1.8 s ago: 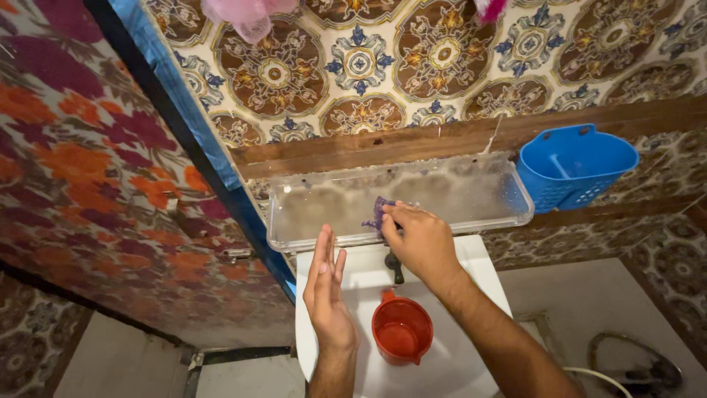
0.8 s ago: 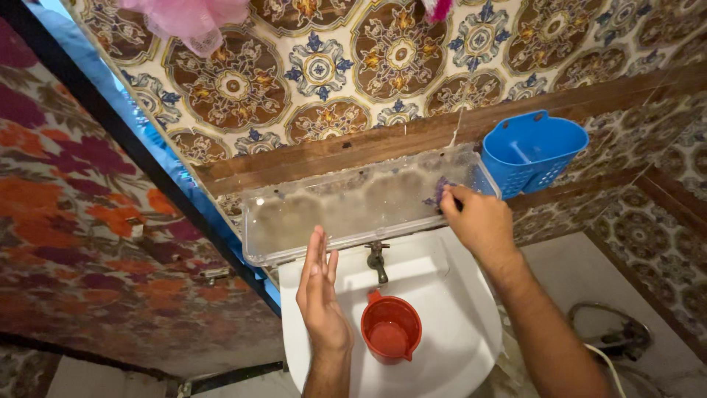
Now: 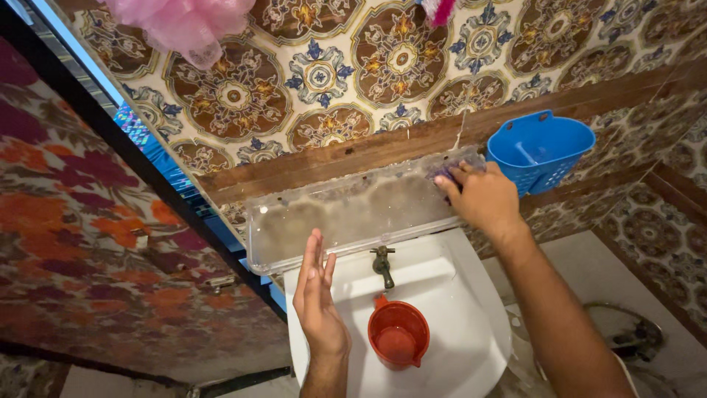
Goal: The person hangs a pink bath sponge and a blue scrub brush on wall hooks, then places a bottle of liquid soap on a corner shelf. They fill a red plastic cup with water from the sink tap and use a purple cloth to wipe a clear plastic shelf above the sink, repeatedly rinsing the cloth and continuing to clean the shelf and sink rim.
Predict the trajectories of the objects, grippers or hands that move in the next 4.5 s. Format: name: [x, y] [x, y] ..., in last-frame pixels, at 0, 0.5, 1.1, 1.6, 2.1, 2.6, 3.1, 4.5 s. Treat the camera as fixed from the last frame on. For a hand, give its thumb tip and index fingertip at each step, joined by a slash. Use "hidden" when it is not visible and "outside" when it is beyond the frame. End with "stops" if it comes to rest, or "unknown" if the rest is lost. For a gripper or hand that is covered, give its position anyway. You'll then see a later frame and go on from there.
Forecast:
purple cloth: [444, 177] [435, 168] [421, 192] [417, 188] [382, 198] [327, 213] [294, 222] [293, 224]
left hand: [310, 271]/[312, 237] [321, 271]/[320, 236] [305, 287]/[300, 250] [308, 286]/[305, 249] [289, 286]/[287, 250] [240, 311]/[239, 273] [217, 323]/[218, 285] [252, 309]/[255, 273]
right hand: [440, 181]/[451, 171] [434, 178]/[442, 165] [428, 179]/[427, 169] [419, 198]/[414, 180] [383, 207]/[380, 189] [327, 224]/[325, 204] [294, 233]/[292, 213] [293, 235]/[291, 215]

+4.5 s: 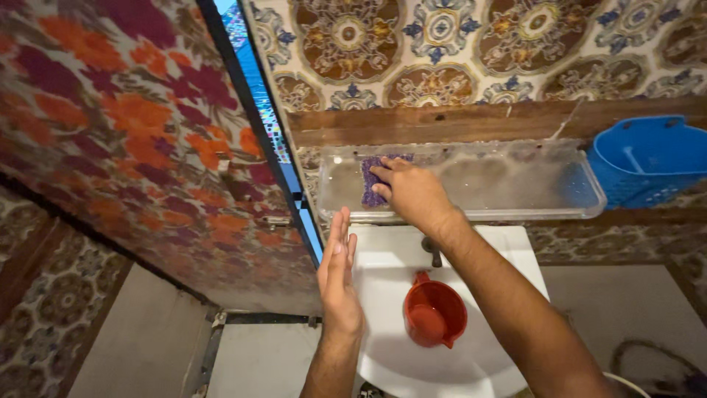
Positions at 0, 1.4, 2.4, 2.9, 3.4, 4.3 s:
purple cloth: [376, 178] [521, 178] [547, 168] [542, 175] [533, 186] [445, 178]
left hand: [336, 245]/[338, 215] [424, 229]/[427, 198] [426, 226]/[428, 192] [416, 225]/[421, 193] [398, 228]/[401, 197] [366, 234]/[369, 203]
right hand: [374, 189]/[375, 169] [525, 190]/[524, 168] [544, 177]/[547, 157] [541, 186]/[544, 165] [531, 196]/[535, 176] [442, 190]/[443, 170]

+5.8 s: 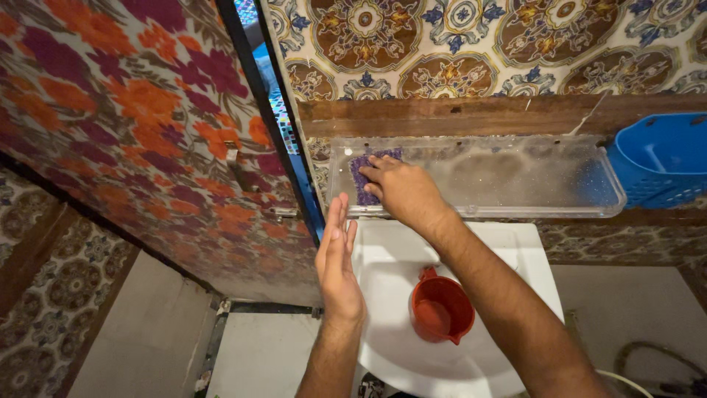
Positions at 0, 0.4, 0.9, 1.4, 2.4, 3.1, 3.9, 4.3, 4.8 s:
purple cloth: [366, 176] [377, 177] [429, 176] [470, 176] [525, 244] [491, 235] [472, 231] [521, 228] [530, 236]
left hand: [333, 231]/[337, 199] [337, 233]/[341, 199] [354, 237]/[356, 204] [385, 240]/[386, 209] [447, 253]/[447, 237] [448, 242]/[449, 233] [451, 244]/[448, 227] [466, 254]/[464, 236] [475, 262]/[474, 247]
right hand: [367, 189]/[364, 169] [381, 192]/[379, 172] [430, 185]/[430, 168] [471, 182]/[471, 170] [540, 244]/[544, 236] [488, 248]/[491, 238] [472, 244]/[478, 232] [512, 240]/[521, 229] [524, 249]/[529, 236]

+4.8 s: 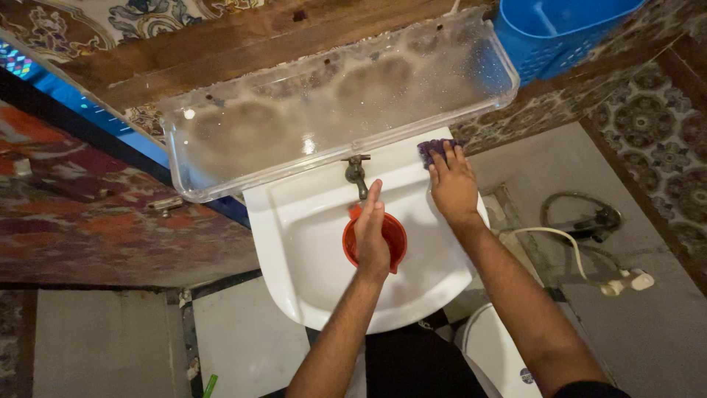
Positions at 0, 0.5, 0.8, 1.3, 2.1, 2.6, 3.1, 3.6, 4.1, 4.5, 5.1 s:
purple cloth: [435, 151] [447, 168] [450, 176] [442, 164] [429, 146] [433, 149] [449, 163] [451, 188] [459, 227] [467, 247] [468, 255]
left hand: [378, 207]/[377, 187] [389, 207]/[387, 187] [394, 204]/[392, 184] [386, 197]/[383, 178] [382, 199]/[380, 180] [389, 210]/[386, 189] [397, 236]/[391, 212] [367, 264]/[367, 238] [350, 297]/[352, 267] [368, 291]/[346, 264] [384, 290]/[373, 283]
right hand: [432, 167]/[435, 151] [445, 184]/[451, 166] [448, 192]/[456, 173] [439, 179]/[447, 155] [428, 164]/[424, 138] [435, 174]/[430, 147] [446, 182]/[444, 163] [448, 212]/[445, 189] [453, 252]/[452, 225] [451, 270]/[457, 249] [454, 272]/[460, 262]

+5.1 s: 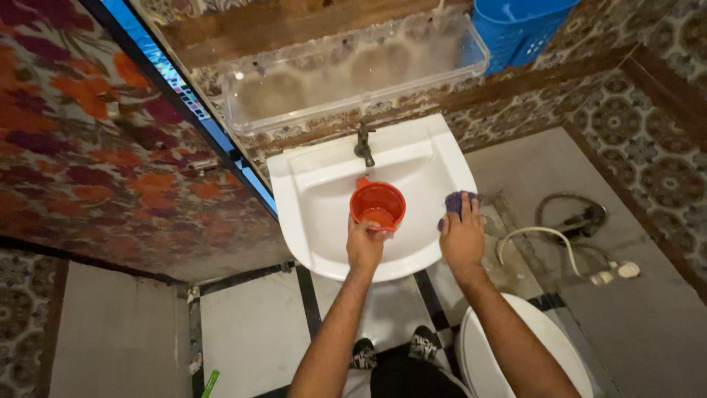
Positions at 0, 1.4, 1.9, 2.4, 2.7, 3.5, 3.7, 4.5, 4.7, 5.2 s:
purple cloth: [457, 203] [328, 131] [278, 92] [306, 86] [343, 72] [412, 60] [383, 65] [269, 90] [245, 94] [240, 95]
red plastic cup: [378, 207] [221, 127] [168, 73] [194, 25] [218, 11] [278, 121] [294, 179] [318, 219] [314, 218] [319, 210]
left hand: [387, 232]/[377, 227] [245, 186]/[225, 176] [218, 111]/[201, 94] [258, 71]/[238, 55] [288, 55]/[264, 37] [319, 155]/[297, 149] [325, 207]/[302, 205] [327, 241]/[312, 236] [323, 242]/[306, 237] [321, 233]/[301, 226]
right hand: [446, 218]/[451, 211] [344, 111]/[327, 117] [289, 74]/[274, 79] [309, 66]/[294, 73] [357, 53]/[347, 55] [409, 82]/[404, 65] [387, 84]/[379, 69] [276, 110]/[265, 89] [255, 115]/[243, 94] [255, 116]/[241, 96]

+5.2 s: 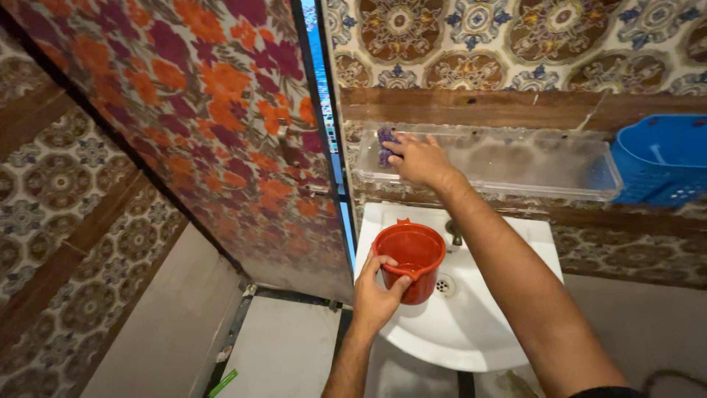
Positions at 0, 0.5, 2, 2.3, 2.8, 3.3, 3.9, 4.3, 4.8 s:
purple cloth: [387, 145] [455, 152] [562, 169] [538, 170] [521, 173] [507, 191] [583, 197] [607, 186] [582, 181]
red plastic cup: [410, 260] [454, 267] [413, 251] [405, 248] [408, 253] [428, 253] [461, 255] [477, 254] [487, 257]
left hand: [408, 279]/[394, 265] [448, 286]/[436, 272] [408, 270]/[397, 256] [399, 267]/[388, 255] [402, 272]/[392, 261] [420, 275]/[409, 262] [454, 274]/[444, 261] [469, 274]/[460, 260] [476, 277]/[466, 262]
right hand: [391, 163]/[386, 146] [459, 167]/[456, 148] [566, 177]/[569, 164] [542, 181]/[541, 166] [534, 168]/[530, 168] [497, 205]/[513, 210] [574, 206]/[588, 211] [602, 180]/[607, 178] [589, 170]/[594, 184]

